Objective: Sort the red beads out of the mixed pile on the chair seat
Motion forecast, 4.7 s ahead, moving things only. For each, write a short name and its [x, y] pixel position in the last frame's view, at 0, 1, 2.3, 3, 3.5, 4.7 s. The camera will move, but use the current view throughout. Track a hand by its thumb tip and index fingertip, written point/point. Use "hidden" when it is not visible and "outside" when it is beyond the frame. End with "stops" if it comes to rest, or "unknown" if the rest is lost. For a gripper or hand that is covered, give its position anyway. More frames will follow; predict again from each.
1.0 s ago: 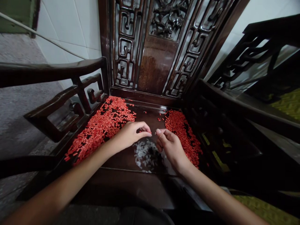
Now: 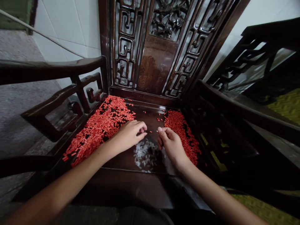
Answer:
left hand: [145, 133]/[145, 132] [148, 133]/[147, 134] [153, 139]/[153, 139] [153, 135]/[153, 135] stops
right hand: [158, 127]/[159, 135] [157, 135]/[157, 143] [156, 134]/[156, 141] [157, 132]/[155, 135] stops

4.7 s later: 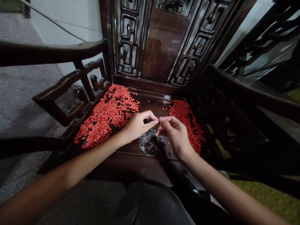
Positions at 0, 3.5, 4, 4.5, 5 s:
left hand: [157, 121]/[158, 122] [148, 121]/[150, 119] [147, 122]/[150, 119] [151, 125]/[157, 118] [149, 122]/[150, 124]
right hand: [161, 118]/[161, 122] [197, 132]/[194, 121] [168, 140]/[178, 141] [169, 139]/[178, 142] [172, 133]/[176, 138]

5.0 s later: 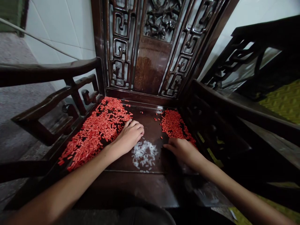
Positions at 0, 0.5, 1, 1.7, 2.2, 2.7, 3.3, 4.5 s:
left hand: [143, 135]/[143, 136] [148, 136]/[151, 136] [145, 136]/[147, 137] [145, 145]/[149, 145] [150, 145]/[147, 144] [149, 139]/[146, 141] stops
right hand: [166, 145]/[170, 149] [159, 139]/[160, 143] [159, 143]/[159, 144] [150, 151]/[149, 151] [150, 141]/[149, 144] [163, 155]/[168, 158] [187, 191]/[187, 181] [164, 155]/[176, 159]

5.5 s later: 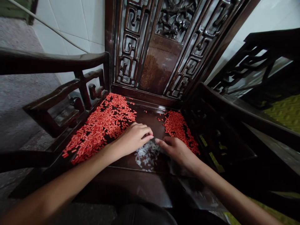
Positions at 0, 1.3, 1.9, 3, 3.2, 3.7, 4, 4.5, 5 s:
left hand: [152, 137]/[152, 138] [160, 135]/[161, 138] [161, 134]/[161, 136] [159, 135]/[160, 136] [159, 135]/[160, 137] [158, 134]/[160, 138] stops
right hand: [156, 140]/[164, 150] [162, 128]/[162, 133] [162, 130]/[161, 134] [162, 137]/[161, 134] [162, 136]/[161, 135] [164, 135]/[161, 133] [164, 135]/[161, 134] [163, 136]/[162, 134] [162, 136]/[161, 136]

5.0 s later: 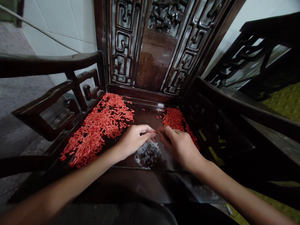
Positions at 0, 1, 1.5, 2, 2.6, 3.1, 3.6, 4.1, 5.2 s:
left hand: [156, 133]/[157, 137] [155, 131]/[157, 133] [154, 132]/[156, 133] [154, 131]/[156, 132] [168, 157]/[169, 153] [178, 156]/[181, 156] [172, 151]/[171, 150] [160, 137]/[160, 138] [159, 135]/[159, 137]
right hand: [159, 134]/[159, 134] [162, 134]/[158, 133] [161, 133]/[158, 135] [161, 134]/[160, 137] [172, 131]/[172, 136] [178, 126]/[177, 131] [182, 125]/[181, 131] [167, 133]/[165, 138] [162, 133]/[163, 137]

